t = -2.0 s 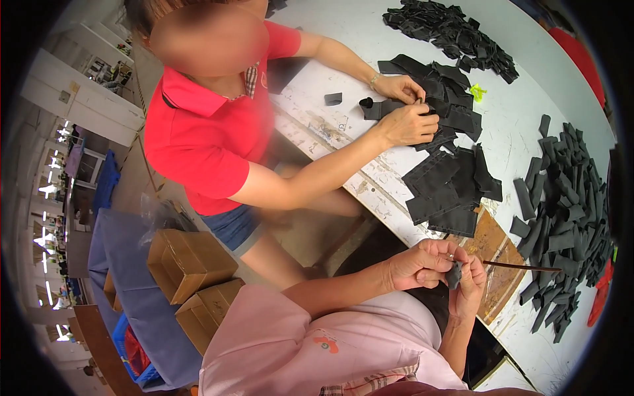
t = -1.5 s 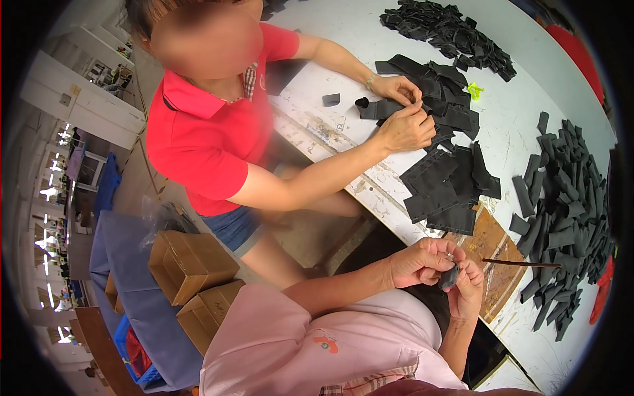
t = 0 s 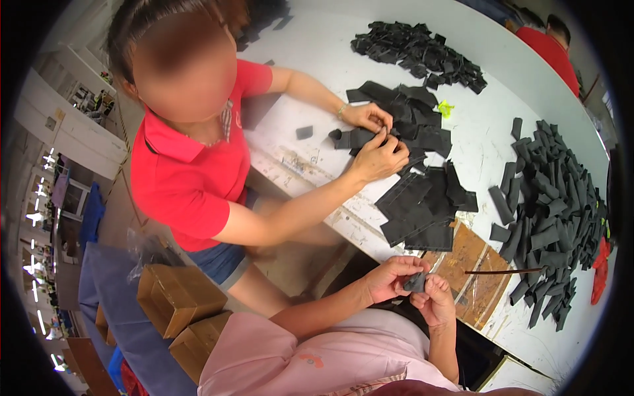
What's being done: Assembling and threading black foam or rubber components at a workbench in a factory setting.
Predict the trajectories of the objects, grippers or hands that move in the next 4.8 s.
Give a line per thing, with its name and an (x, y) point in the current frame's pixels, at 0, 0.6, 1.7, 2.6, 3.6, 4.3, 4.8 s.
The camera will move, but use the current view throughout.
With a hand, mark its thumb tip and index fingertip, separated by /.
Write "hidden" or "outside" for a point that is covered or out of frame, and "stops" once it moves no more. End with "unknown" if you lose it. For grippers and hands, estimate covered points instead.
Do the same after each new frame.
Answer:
black fabric sleeve: (415, 283) (408, 276) (410, 277) (407, 277) (416, 293) (394, 290) (391, 294)
left hand: (417, 268)/(424, 268) (413, 260)/(419, 262) (413, 263)/(420, 263) (410, 264)/(418, 263) (421, 279)/(423, 279) (397, 279)/(398, 280) (392, 282)/(398, 284)
right hand: (432, 281)/(428, 290) (424, 273)/(423, 283) (425, 274)/(422, 280) (422, 273)/(418, 280) (432, 285)/(423, 285) (402, 280)/(396, 281) (400, 284)/(395, 289)

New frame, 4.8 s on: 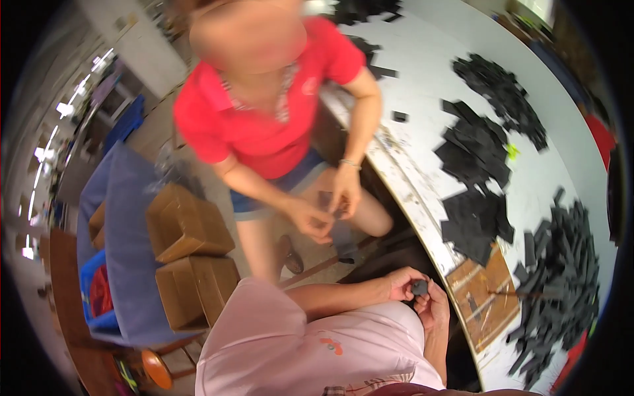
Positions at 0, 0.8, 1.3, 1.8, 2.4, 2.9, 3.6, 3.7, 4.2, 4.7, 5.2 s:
black fabric sleeve: (419, 288) (546, 282) (532, 282) (521, 282) (519, 282) (531, 281) (532, 289) (535, 286) (531, 280) (593, 283) hidden
left hand: (423, 278)/(427, 281) (551, 266)/(555, 265) (528, 269)/(534, 267) (519, 268)/(523, 267) (526, 273)/(538, 263) (530, 272)/(534, 270) (543, 291)/(544, 289) (549, 280)/(551, 280) (548, 269)/(549, 270) (497, 223)/(499, 215) (461, 185)/(458, 182)
right hand: (433, 279)/(425, 284) (557, 281)/(546, 289) (542, 283)/(530, 292) (528, 282)/(517, 288) (524, 282)/(513, 287) (521, 287)/(522, 298) (520, 287)/(515, 295) (524, 287)/(518, 296) (517, 286)/(514, 293) (589, 285)/(572, 286) (521, 313)/(533, 306)

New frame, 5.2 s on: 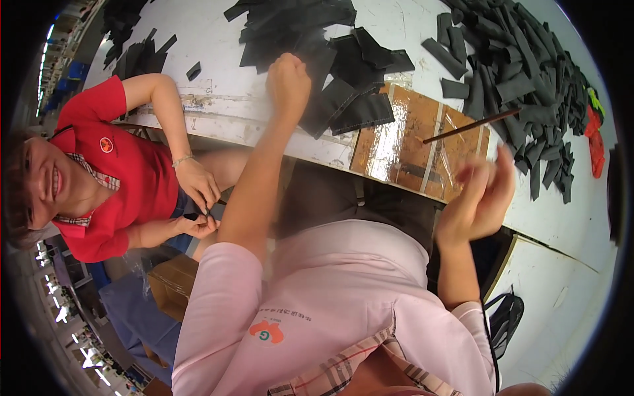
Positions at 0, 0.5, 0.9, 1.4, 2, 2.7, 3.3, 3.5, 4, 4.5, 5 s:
black fabric sleeve: (313, 61) (376, 147) (385, 181) (378, 183) (371, 156) (397, 150) (427, 177) (461, 167) (482, 103) (466, 114) (470, 115)
left hand: (303, 65)/(297, 65) (357, 154)/(357, 147) (362, 131)/(371, 136) (358, 154)/(359, 155) (364, 159)/(364, 155) (375, 154)/(379, 144) (423, 195)/(429, 173) (453, 166)/(460, 155) (462, 84)/(485, 85) (468, 110)/(474, 90) (469, 117)/(475, 97)
right hand: (482, 168)/(496, 147) (376, 127)/(378, 135) (375, 163)/(382, 170) (361, 172)/(381, 174) (377, 166)/(382, 161) (405, 165)/(396, 168) (447, 173)/(437, 178) (475, 167)/(468, 173) (497, 103)/(486, 124) (468, 114)/(455, 127) (461, 136)/(468, 139)

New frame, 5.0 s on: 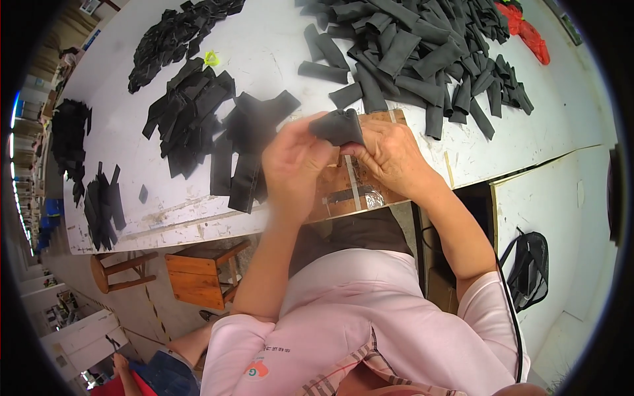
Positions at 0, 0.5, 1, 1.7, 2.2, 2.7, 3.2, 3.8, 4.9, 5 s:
black fabric sleeve: (338, 128) (360, 124) (326, 134) hidden hidden hidden hidden hidden hidden hidden
black fabric sleeve: hidden hidden hidden (250, 108) (290, 162) (318, 195) (310, 181) (312, 181) (338, 216) (337, 194)
left hand: (328, 137)/(325, 113) (365, 127)/(364, 109) (283, 116)/(309, 110) (258, 106)/(238, 115) (283, 161)/(294, 160) (305, 206)/(312, 212) (309, 197)/(306, 195) (318, 214)/(314, 197) (335, 240)/(341, 192) (336, 208)/(330, 179)
right hand: (346, 150)/(360, 144) (347, 151)/(360, 149) (339, 154)/(349, 147) (393, 141)/(378, 160) (304, 174)/(306, 168) (332, 195)/(331, 190) (325, 219)/(330, 199) (327, 204)/(324, 202) (350, 195)/(346, 201) (356, 181)/(351, 189)

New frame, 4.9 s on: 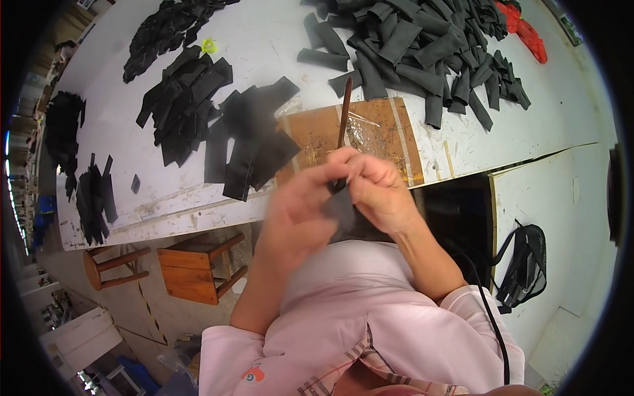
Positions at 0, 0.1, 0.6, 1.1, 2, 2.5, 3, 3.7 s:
black fabric sleeve: (339, 201) (338, 177) (346, 92) (345, 113) (357, 106) (324, 109) outside hidden
left hand: (337, 225)/(342, 175) (336, 193)/(330, 162) (307, 66)/(331, 40) (318, 107)/(312, 71) (366, 116)/(366, 107) (286, 93)/(304, 85) (246, 102)/(242, 95) (208, 113)/(207, 110)
right hand: (352, 179)/(346, 186) (359, 163)/(353, 172) (355, 51)/(363, 84) (345, 109)/(344, 124) (343, 134)/(353, 138) (338, 136)/(342, 131) (413, 17)/(389, 34) (285, 164)/(290, 149)

